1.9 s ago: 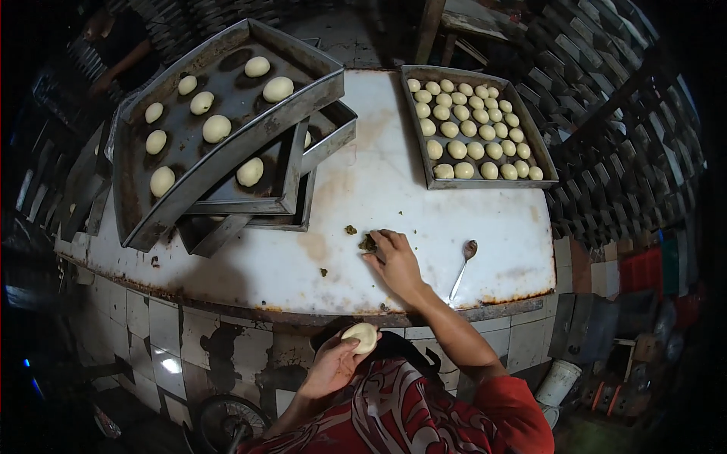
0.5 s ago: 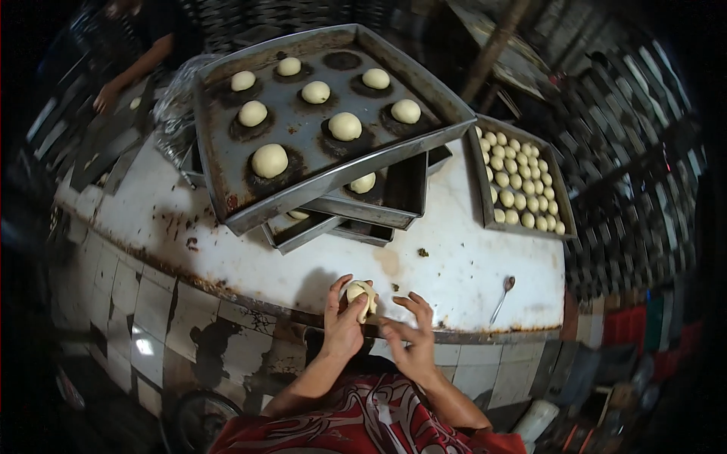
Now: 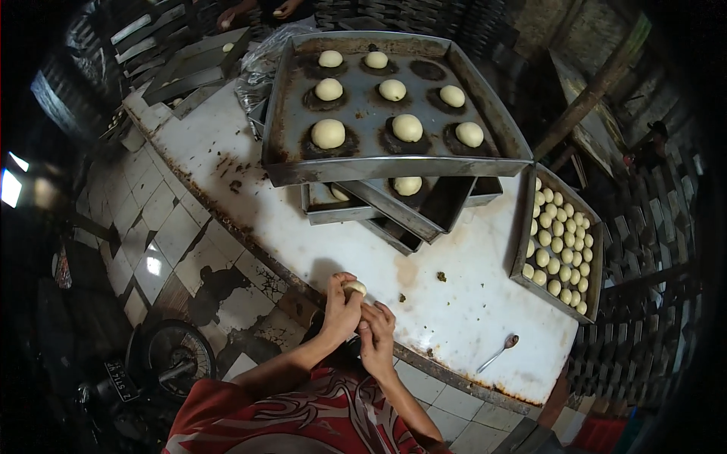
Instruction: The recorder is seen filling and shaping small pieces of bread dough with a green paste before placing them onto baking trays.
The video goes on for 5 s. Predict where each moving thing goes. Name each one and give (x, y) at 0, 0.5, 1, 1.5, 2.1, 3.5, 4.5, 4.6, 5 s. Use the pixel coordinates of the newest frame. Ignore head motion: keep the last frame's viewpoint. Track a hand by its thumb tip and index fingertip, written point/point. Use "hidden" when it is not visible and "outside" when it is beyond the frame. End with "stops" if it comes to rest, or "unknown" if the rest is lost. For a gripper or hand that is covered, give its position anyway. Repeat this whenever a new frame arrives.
pale dough ball: (356, 289) hidden hidden hidden (427, 67) stops
left hand: (357, 294)/(351, 278) (294, 280)/(300, 262) (272, 261)/(286, 252) (263, 255)/(275, 253) (245, 269)/(255, 261) (317, 290)/(323, 273) (308, 281)/(321, 273) (320, 300)/(332, 289) (374, 367)/(387, 355)
right hand: (363, 321)/(362, 310) (317, 289)/(318, 274) (375, 280)/(379, 272) (298, 290)/(302, 268) (429, 51)/(444, 56) (418, 269)/(418, 243) (405, 145)/(389, 125) (445, 187)/(440, 164) (428, 319)/(446, 306)

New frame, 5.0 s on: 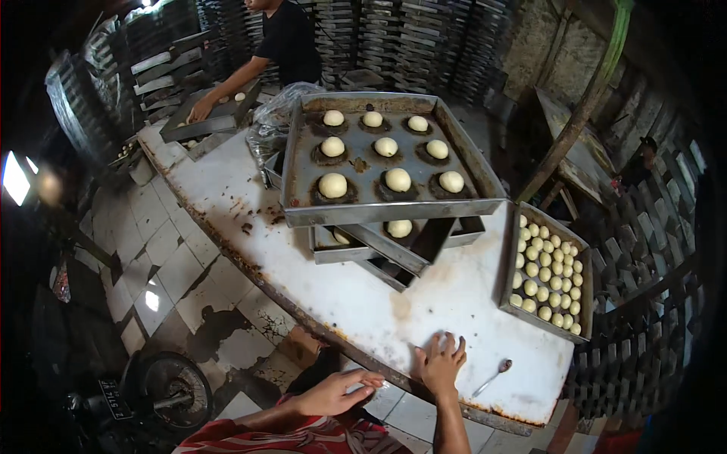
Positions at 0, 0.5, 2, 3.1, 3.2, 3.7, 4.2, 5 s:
metal baking tray with nine dark circles: hidden hidden hidden (535, 352) (535, 352) (535, 352) (535, 352) (527, 381)
left hand: (370, 391)/(381, 380) (267, 388)/(277, 379) (314, 224)/(295, 183) outside outside (545, 447)/(538, 444) (455, 429)/(443, 411) (492, 438)/(480, 437)
right hand: (420, 351)/(436, 340) (361, 350)/(367, 350) (432, 302)/(439, 291) outside outside outside (500, 388)/(496, 389) (553, 367)/(549, 368)

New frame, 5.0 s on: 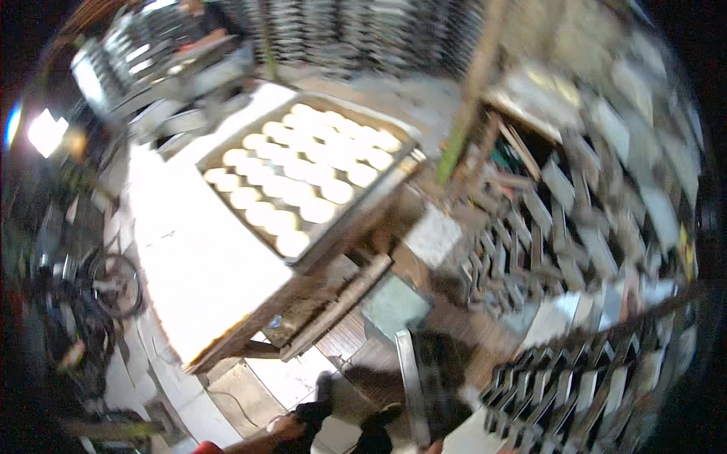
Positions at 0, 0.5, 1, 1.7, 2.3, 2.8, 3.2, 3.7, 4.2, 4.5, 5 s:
metal baking tray with nine dark circles: (429, 386) (519, 294) (177, 42) (201, 59) (174, 58) stops
clear plastic bag of green paste: (167, 84) (167, 84) (167, 84) (167, 84) (167, 84) (176, 86) (203, 94) (190, 86) (182, 84) stops
left hand: (307, 426)/(301, 417) (218, 432)/(217, 432) (150, 349)/(155, 351) (111, 276)/(112, 280) (126, 171)/(131, 171) (135, 128)/(140, 130) (167, 97)/(174, 99) (180, 99)/(188, 106) (168, 102)/(177, 107) (153, 110)/(161, 117) (135, 112)/(144, 116)
right hand: (473, 379)/(470, 379) (456, 424)/(460, 401) (126, 100)/(134, 89) (164, 61)/(176, 59) (97, 133)/(104, 121) (179, 70)/(182, 70) (207, 77)/(213, 77) (183, 89)/(184, 97) (205, 79)/(209, 80) (209, 92)/(226, 78) (205, 81)/(214, 68)

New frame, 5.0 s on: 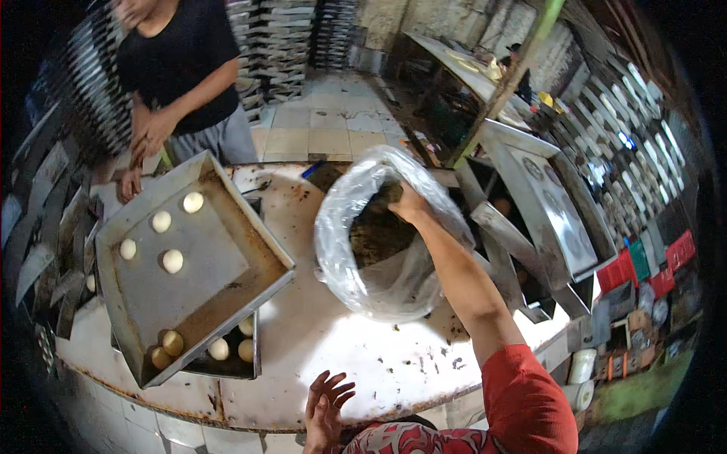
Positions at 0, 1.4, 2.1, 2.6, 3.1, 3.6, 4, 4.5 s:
pale dough ball: hidden (569, 236) (586, 283) (576, 331) (588, 327) (600, 286) hidden hidden
metal spoon: (579, 289) (579, 289) (579, 289) (579, 289) (579, 289) (579, 289) (579, 289) (577, 262)
small lump of green paste: hidden (555, 265) (555, 265) (567, 295) (578, 330) hidden hidden hidden
left hand: (323, 397)/(328, 373) (555, 356)/(555, 354) (568, 293)/(567, 290) (563, 337)/(556, 330) (567, 337)/(562, 328) (587, 294)/(589, 283) (575, 303)/(574, 296) (574, 275)/(572, 271)
right hand: (387, 205)/(398, 176) (568, 259)/(568, 254) (581, 297)/(582, 290) (551, 273)/(550, 265) (580, 337)/(580, 328) (594, 303)/(591, 300) (582, 295)/(582, 292) (580, 276)/(580, 274)

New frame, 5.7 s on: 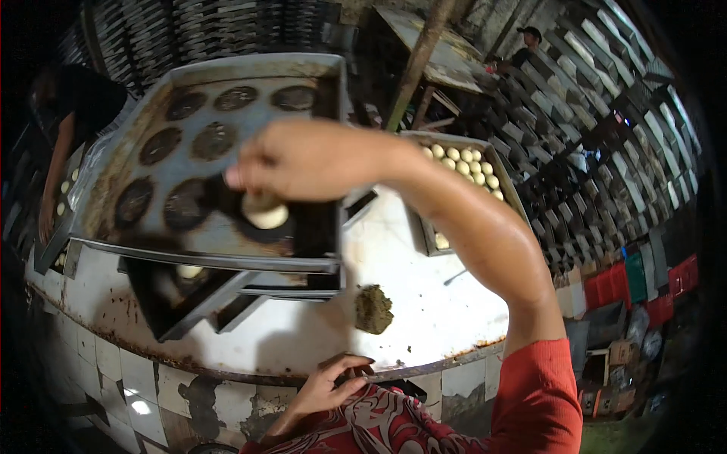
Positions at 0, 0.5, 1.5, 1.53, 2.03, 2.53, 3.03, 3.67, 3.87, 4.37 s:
pale dough ball: hidden (418, 195) (370, 443) (374, 442) (410, 385) (361, 350) (437, 317) (491, 302) (498, 299) hidden
small lump of green paste: hidden hidden hidden hidden hidden (391, 328) (433, 313) hidden hidden hidden
left hand: (360, 381)/(365, 365) (398, 367)/(400, 357) (364, 431)/(359, 418) (364, 434)/(361, 420) (389, 385)/(386, 366) (347, 355)/(352, 335) (420, 318)/(424, 306) (475, 302)/(478, 288) (484, 304)/(487, 287) (424, 355)/(414, 332)
right hand: (241, 179)/(272, 184) (414, 196)/(420, 195) (380, 295)/(379, 289) (381, 298)/(380, 292) (388, 305)/(385, 295) (386, 337)/(389, 330) (421, 343)/(427, 321) (484, 320)/(480, 314) (498, 315)/(492, 313) (490, 291)/(491, 291)

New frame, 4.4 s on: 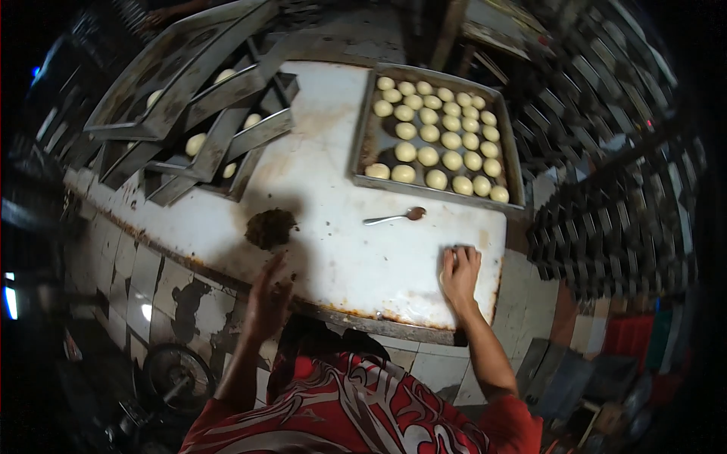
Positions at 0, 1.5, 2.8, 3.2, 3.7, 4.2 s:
pale dough ball: (377, 171) (377, 171) (266, 346) (302, 289) (309, 250) (372, 268)
small lump of green paste: hidden hidden (300, 236) (321, 238) hidden hidden
left hand: (298, 288)/(289, 255) (208, 283)/(218, 264) (246, 344)/(256, 341) (277, 309)/(283, 287) (293, 245)/(293, 226) (366, 270)/(364, 241)
right hand: (441, 261)/(444, 261) (310, 54)/(326, 58) (300, 240)/(301, 234) (318, 242)/(316, 242) (304, 270)/(301, 259) (349, 302)/(355, 288)

